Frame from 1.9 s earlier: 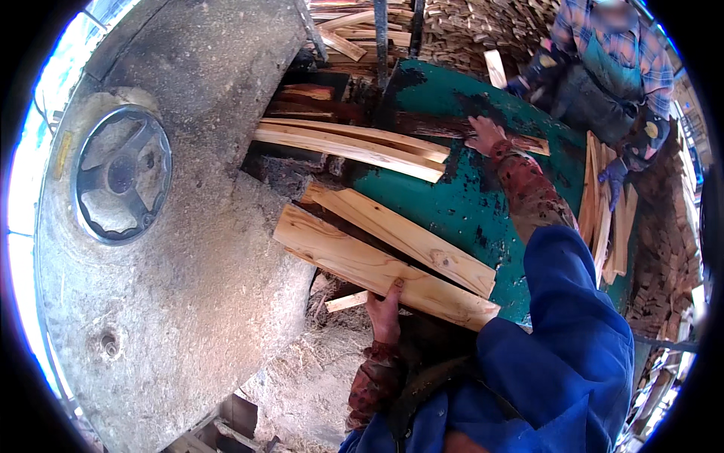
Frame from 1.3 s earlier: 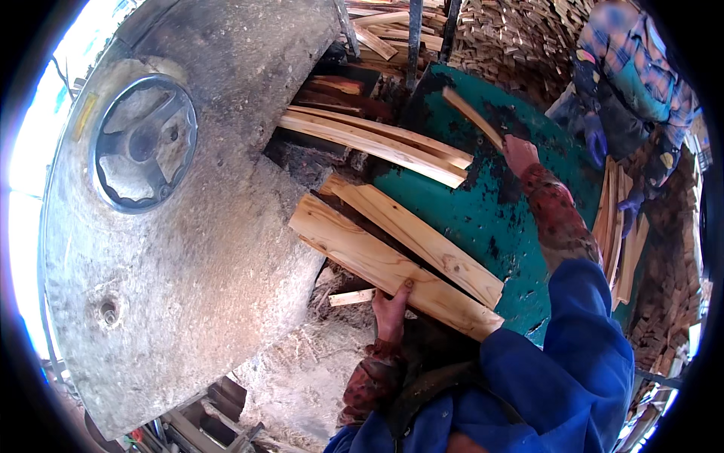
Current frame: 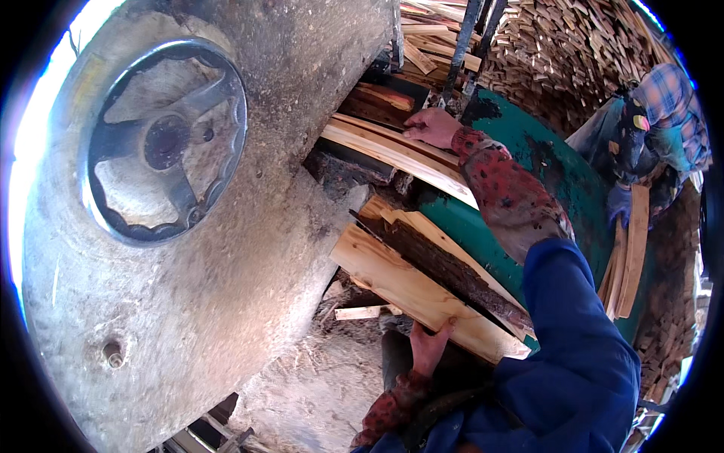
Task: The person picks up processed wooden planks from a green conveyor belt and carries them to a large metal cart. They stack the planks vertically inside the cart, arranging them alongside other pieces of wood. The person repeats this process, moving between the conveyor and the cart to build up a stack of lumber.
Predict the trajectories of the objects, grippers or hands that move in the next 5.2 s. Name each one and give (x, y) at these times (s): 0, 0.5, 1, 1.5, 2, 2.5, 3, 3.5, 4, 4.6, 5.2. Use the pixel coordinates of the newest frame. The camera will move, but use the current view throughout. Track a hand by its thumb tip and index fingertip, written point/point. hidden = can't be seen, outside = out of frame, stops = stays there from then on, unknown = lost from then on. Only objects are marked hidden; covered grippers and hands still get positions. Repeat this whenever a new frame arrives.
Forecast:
bundle of pale wooden planks: (425, 290) (421, 287) (420, 288) (422, 291) (426, 297) (425, 299) (424, 305) (431, 311) (420, 316) (414, 324) (432, 347)
bunch of reddish bark-edged planks: (379, 105) (384, 108) (378, 108) (394, 114) (489, 153) (526, 206) (457, 268) (464, 274) (461, 291) (462, 309) (482, 341)
left hand: (452, 320)/(437, 308) (455, 324)/(439, 313) (456, 324)/(440, 313) (452, 323)/(437, 313) (446, 320)/(431, 313) (444, 318)/(427, 310) (443, 314)/(427, 305) (438, 311)/(424, 301) (424, 323)/(417, 310) (409, 321)/(414, 309) (426, 346)/(426, 335)
right hand: (406, 133)/(409, 124) (411, 103)/(419, 96) (394, 123)/(404, 103) (417, 134)/(421, 115) (531, 193)/(531, 179) (564, 281)/(560, 257) (508, 312)/(510, 272) (498, 297)/(496, 277) (483, 332)/(490, 309) (463, 347)/(474, 318) (465, 388)/(477, 358)

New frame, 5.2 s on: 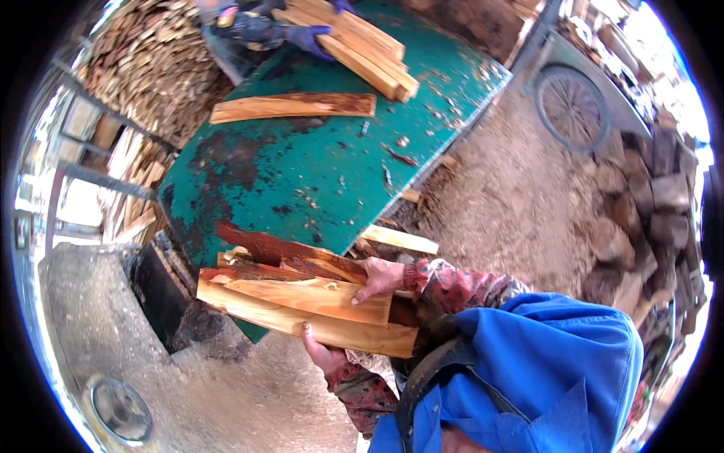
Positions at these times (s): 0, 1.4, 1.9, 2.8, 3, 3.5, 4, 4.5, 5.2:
bundle of pale wooden planks: (303, 322) (594, 142) (593, 99) (611, 78) (610, 73) (602, 60) (605, 51) (622, 47) (619, 69)
dark bark-covered slab: hidden (597, 133) (598, 97) (614, 71) (613, 67) (604, 57) hidden hidden (646, 96)
bunch of reddish bark-edged planks: (305, 279) (585, 141) (596, 111) (608, 84) (608, 80) (602, 68) (602, 57) (628, 61) (627, 80)
left hand: (303, 326)/(311, 313) (576, 169)/(563, 160) (593, 118)/(586, 116) (605, 86)/(598, 86) (605, 82)/(599, 81) (599, 68)/(594, 68) (601, 57)/(596, 57) (622, 48)/(618, 49) (618, 80)/(616, 73)
right hand: (355, 305)/(344, 274) (617, 209)/(612, 185) (621, 151)/(619, 143) (631, 110)/(627, 105) (629, 104)/(626, 99) (622, 83)/(620, 83) (621, 74)/(618, 73) (638, 70)/(639, 70) (628, 95)/(629, 96)

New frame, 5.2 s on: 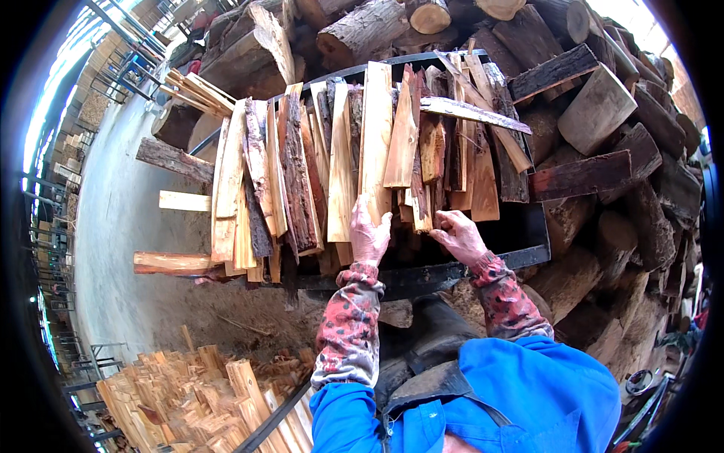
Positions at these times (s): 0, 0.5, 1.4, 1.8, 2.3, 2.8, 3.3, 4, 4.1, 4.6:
bundle of pale wooden planks: (360, 153) (340, 168) (339, 170) (339, 170) hidden hidden hidden hidden hidden hidden
dark bark-covered slab: (475, 113) (463, 111) (349, 99) hidden hidden hidden hidden hidden hidden hidden
left hand: (386, 214)/(365, 196) (354, 235)/(329, 225) (357, 323)/(346, 320) (388, 362)/(384, 363) (389, 394)/(389, 395) (418, 422)/(423, 420) (469, 415)/(473, 409) outside outside outside
right hand: (434, 231)/(440, 211) (502, 135)/(507, 117) (358, 126)/(366, 113) (346, 206)/(345, 192) (370, 373)/(368, 372) (362, 406)/(361, 406) (363, 443)/(360, 441) outside outside outside

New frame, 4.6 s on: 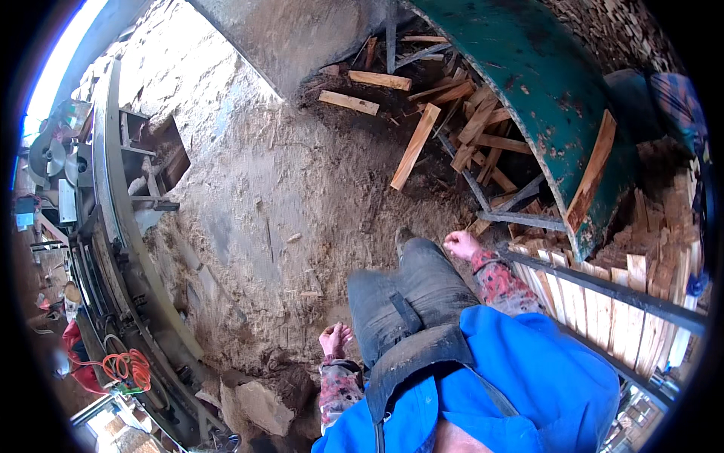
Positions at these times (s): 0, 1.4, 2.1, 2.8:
left hand: (340, 323)/(342, 325) (268, 182)/(271, 186) (306, 128)/(308, 132) (317, 131)/(318, 132)
right hand: (444, 244)/(444, 243) (390, 181)/(392, 179) (364, 142)/(368, 145) (353, 146)/(369, 147)

